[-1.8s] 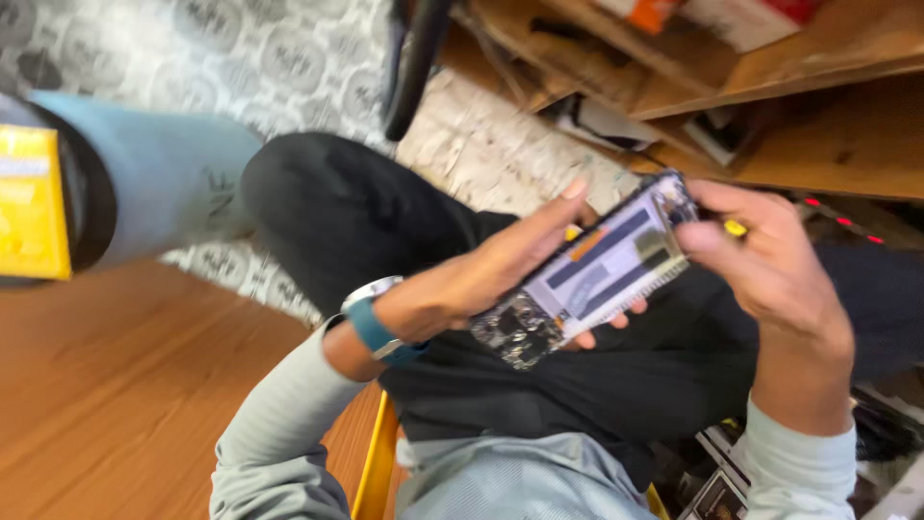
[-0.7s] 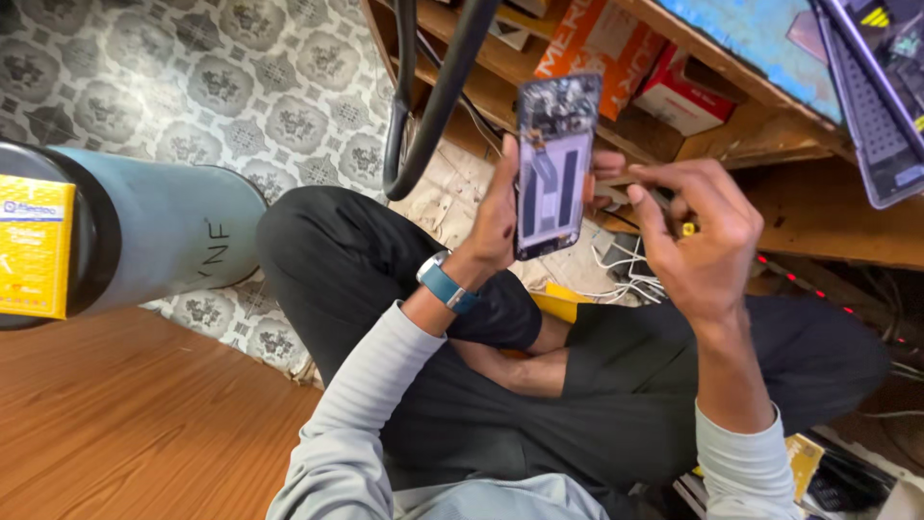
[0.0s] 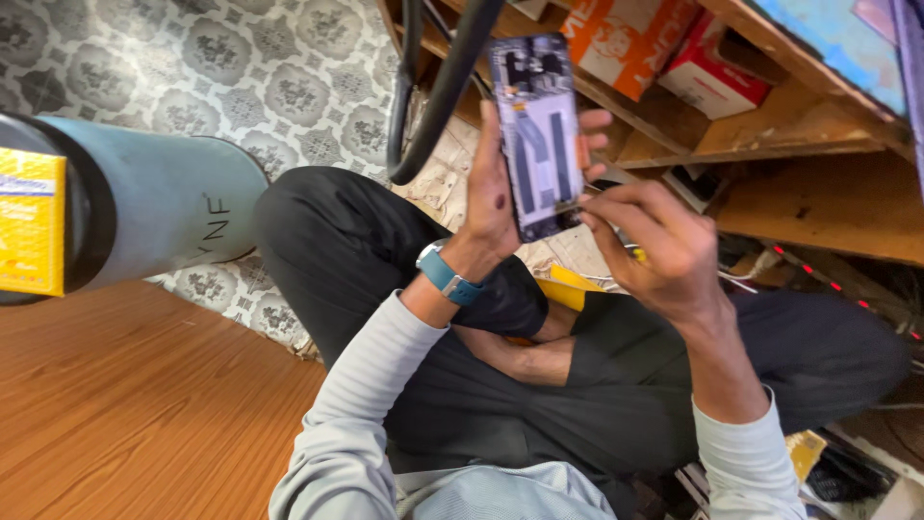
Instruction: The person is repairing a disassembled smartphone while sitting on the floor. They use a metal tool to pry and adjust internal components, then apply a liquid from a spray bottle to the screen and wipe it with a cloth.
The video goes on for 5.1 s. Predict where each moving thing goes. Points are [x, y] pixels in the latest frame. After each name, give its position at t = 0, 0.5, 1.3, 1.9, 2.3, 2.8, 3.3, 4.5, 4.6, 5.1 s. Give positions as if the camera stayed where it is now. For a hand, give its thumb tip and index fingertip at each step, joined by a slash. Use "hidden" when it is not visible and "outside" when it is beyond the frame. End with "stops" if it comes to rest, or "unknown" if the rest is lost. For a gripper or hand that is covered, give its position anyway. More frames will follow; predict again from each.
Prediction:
disassembled smartphone body: [537, 137] [604, 194] [560, 159] [582, 198] [583, 216] [596, 200] [577, 181] [531, 153] stops
small yellow screwdriver: [637, 254] [666, 225] [640, 279] [656, 256] [666, 240] [693, 234] [720, 226] hidden hidden hidden
left hand: [481, 107]/[579, 98] [587, 174]/[625, 152] [520, 126]/[595, 148] [572, 148]/[617, 189] [568, 152]/[630, 210] [549, 152]/[620, 184] [513, 129]/[614, 150] [482, 117]/[558, 122] stops
right hand: [587, 211]/[589, 197] [607, 202]/[612, 203] [591, 229]/[608, 218] [595, 213]/[589, 201] [638, 178]/[652, 165] [606, 210]/[591, 176] [684, 192]/[690, 161] [582, 237]/[567, 218] stops

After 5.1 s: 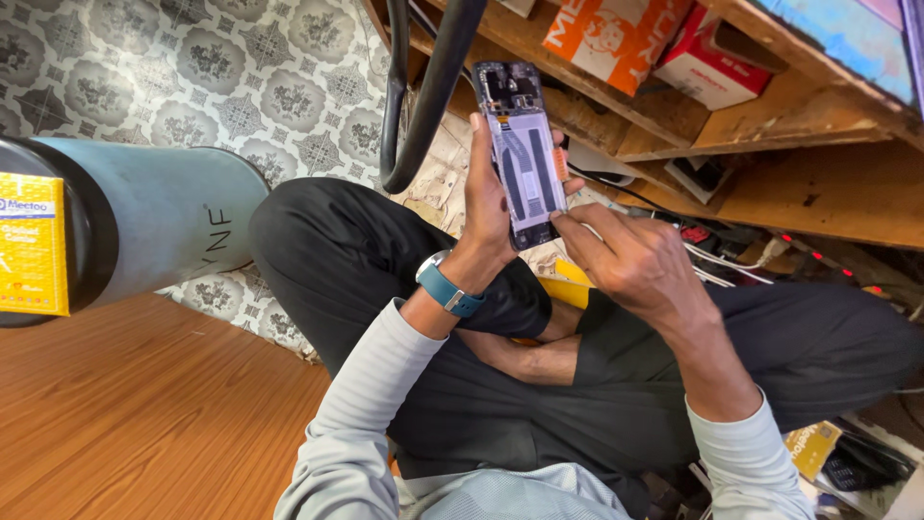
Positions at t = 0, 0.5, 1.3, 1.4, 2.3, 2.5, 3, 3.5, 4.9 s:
disassembled smartphone body: [521, 155] [524, 154] [523, 155] [534, 146] [623, 199] [629, 207] [633, 215] [631, 214] [579, 167]
small yellow screwdriver: hidden [607, 257] [623, 258] [651, 248] [773, 229] [769, 228] [758, 220] [756, 215] [771, 263]
left hand: [470, 119]/[547, 124] [470, 116]/[552, 118] [472, 114]/[557, 118] [476, 107]/[568, 102] [610, 245]/[611, 196] [627, 252]/[635, 204] [638, 251]/[662, 221] [637, 250]/[663, 218] [544, 164]/[603, 118]
right hand: [573, 238]/[564, 219] [570, 233]/[568, 218] [574, 225]/[575, 210] [602, 201]/[615, 189] [723, 168]/[733, 164] [716, 171]/[724, 165] [706, 172]/[710, 166] [699, 170]/[703, 161] [712, 209]/[728, 183]

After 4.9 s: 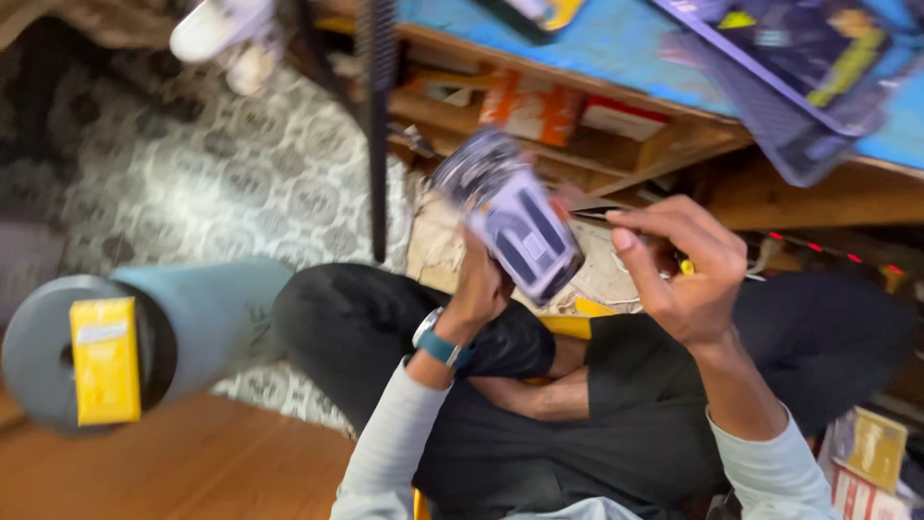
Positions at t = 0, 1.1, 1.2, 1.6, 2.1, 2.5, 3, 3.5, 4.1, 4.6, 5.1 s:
disassembled smartphone body: [510, 217] [547, 271] [549, 273] [529, 235] [543, 258] [543, 260] [548, 277] [546, 269] [531, 226] [559, 242] [528, 220]
small yellow screwdriver: [686, 266] hidden hidden hidden hidden [572, 290] [580, 314] [622, 291] [677, 262] hidden hidden
left hand: [470, 223]/[526, 171] [516, 213]/[580, 290] [526, 218]/[579, 294] [506, 200]/[555, 220] [528, 213]/[573, 249] [534, 213]/[575, 267] [543, 242]/[582, 233] [556, 230]/[583, 275] [487, 201]/[563, 215] [523, 223]/[577, 227] [489, 214]/[564, 230]
right hand: [624, 228]/[626, 205] [572, 252]/[550, 239] [569, 248]/[552, 237] [549, 253]/[539, 240] [538, 260]/[530, 246] [554, 271]/[535, 251] [534, 284]/[518, 271] [537, 309]/[525, 282] [632, 204]/[637, 193] [570, 250]/[551, 238] [550, 261]/[542, 251]

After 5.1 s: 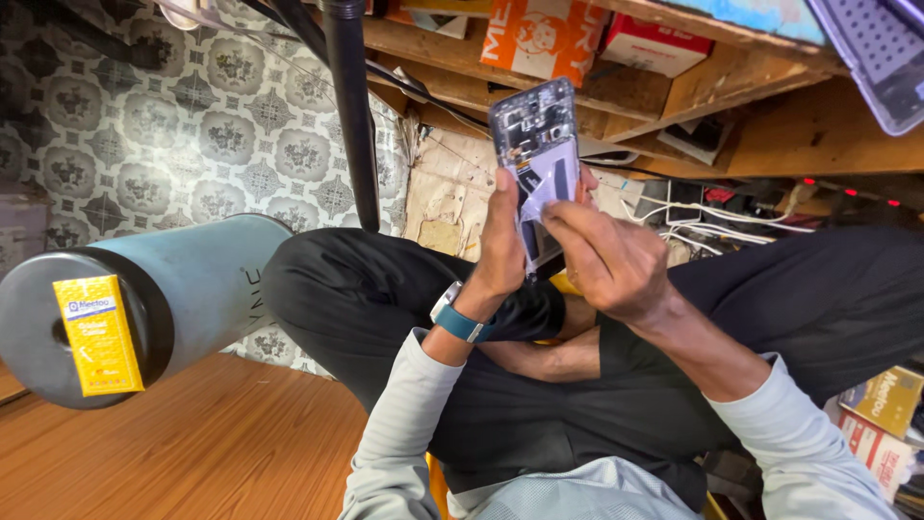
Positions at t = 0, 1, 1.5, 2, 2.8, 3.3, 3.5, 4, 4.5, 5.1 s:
disassembled smartphone body: [540, 176] [570, 210] [563, 238] [565, 211] [542, 216] [544, 206] [543, 206] [536, 208] [545, 210] [546, 213]
small yellow screwdriver: hidden hidden [589, 265] hidden hidden outside outside outside stops
left hand: [495, 170]/[580, 187] [530, 179]/[592, 190] [541, 180]/[597, 253] [503, 166]/[591, 190] [531, 213]/[590, 208] [492, 164]/[597, 176] [499, 163]/[597, 175] [489, 175]/[586, 184] [507, 174]/[596, 185] [508, 185]/[596, 190]
right hand: [564, 224]/[556, 213] [580, 232]/[563, 213] [566, 231]/[555, 224] [571, 242]/[548, 232] outside outside outside outside outside outside

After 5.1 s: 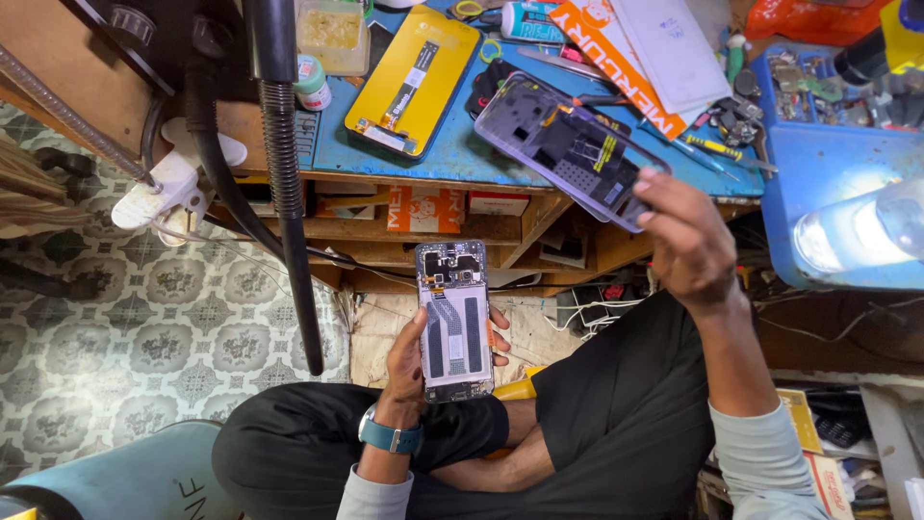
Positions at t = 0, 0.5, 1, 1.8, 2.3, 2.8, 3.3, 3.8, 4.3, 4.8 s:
disassembled smartphone body: [455, 321] [459, 318] [460, 320] [457, 314] [457, 311] [454, 281] [445, 292] stops
purple phone housing frame: [570, 150] [628, 177] [584, 121] [559, 119] [559, 119] [559, 119] [559, 119] hidden hidden hidden
metal tweezers: hidden hidden hidden hidden hidden hidden [523, 317] [471, 334] [477, 331] [479, 328]
left hand: [421, 305]/[487, 296] [426, 302]/[492, 296] [427, 305]/[492, 296] [422, 298]/[489, 288] [419, 293]/[488, 282] [404, 276]/[466, 254] [432, 290]/[442, 267] [422, 299]/[432, 281] [430, 298]/[433, 279] [432, 294]/[434, 277]
right hand: [640, 210]/[653, 211] [742, 197]/[764, 193] [669, 160]/[679, 161] [561, 22]/[557, 9] unknown

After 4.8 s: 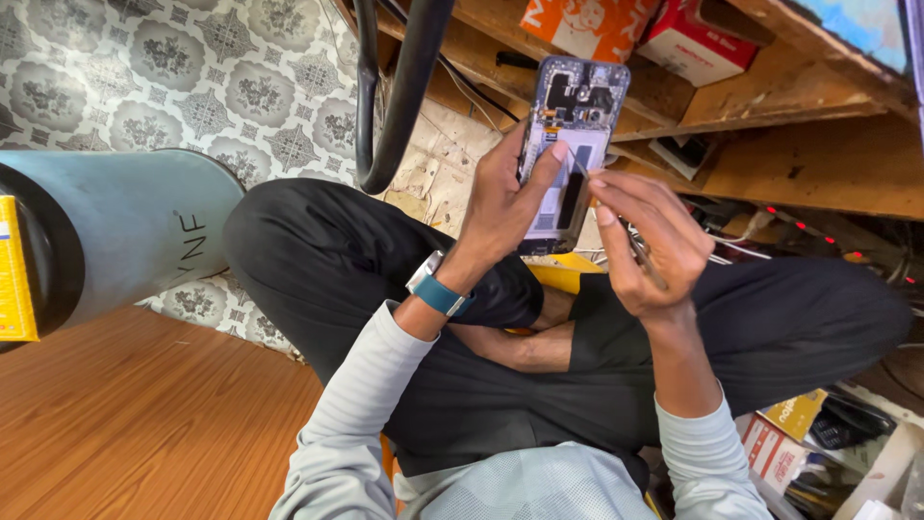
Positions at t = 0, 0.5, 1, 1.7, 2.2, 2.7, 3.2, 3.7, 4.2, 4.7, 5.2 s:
disassembled smartphone body: [569, 156] [563, 154] [558, 151] [546, 143] [525, 125] [510, 118] [504, 118] [540, 124] [569, 132] [564, 133] [555, 129]
metal tweezers: [618, 220] [607, 210] [600, 208] [598, 233] [591, 239] [590, 252] [584, 257] [608, 248] [579, 227] [582, 229] [574, 246]
left hand: [561, 149]/[566, 126] [551, 140]/[563, 127] [547, 136]/[561, 122] [533, 128]/[547, 110] [513, 118]/[525, 101] [494, 110]/[506, 90] [489, 109]/[501, 89] [506, 114]/[531, 86] [519, 125]/[559, 113] [522, 119]/[557, 114] [515, 117]/[548, 105]
right hand: [605, 202]/[600, 184] [601, 199]/[596, 183] [597, 204]/[590, 185] [589, 212]/[579, 194] [579, 221]/[569, 203] [574, 232]/[564, 212] [572, 241]/[560, 224] [587, 208]/[583, 187] [563, 194]/[559, 177] [564, 203]/[556, 187] [563, 232]/[554, 215]

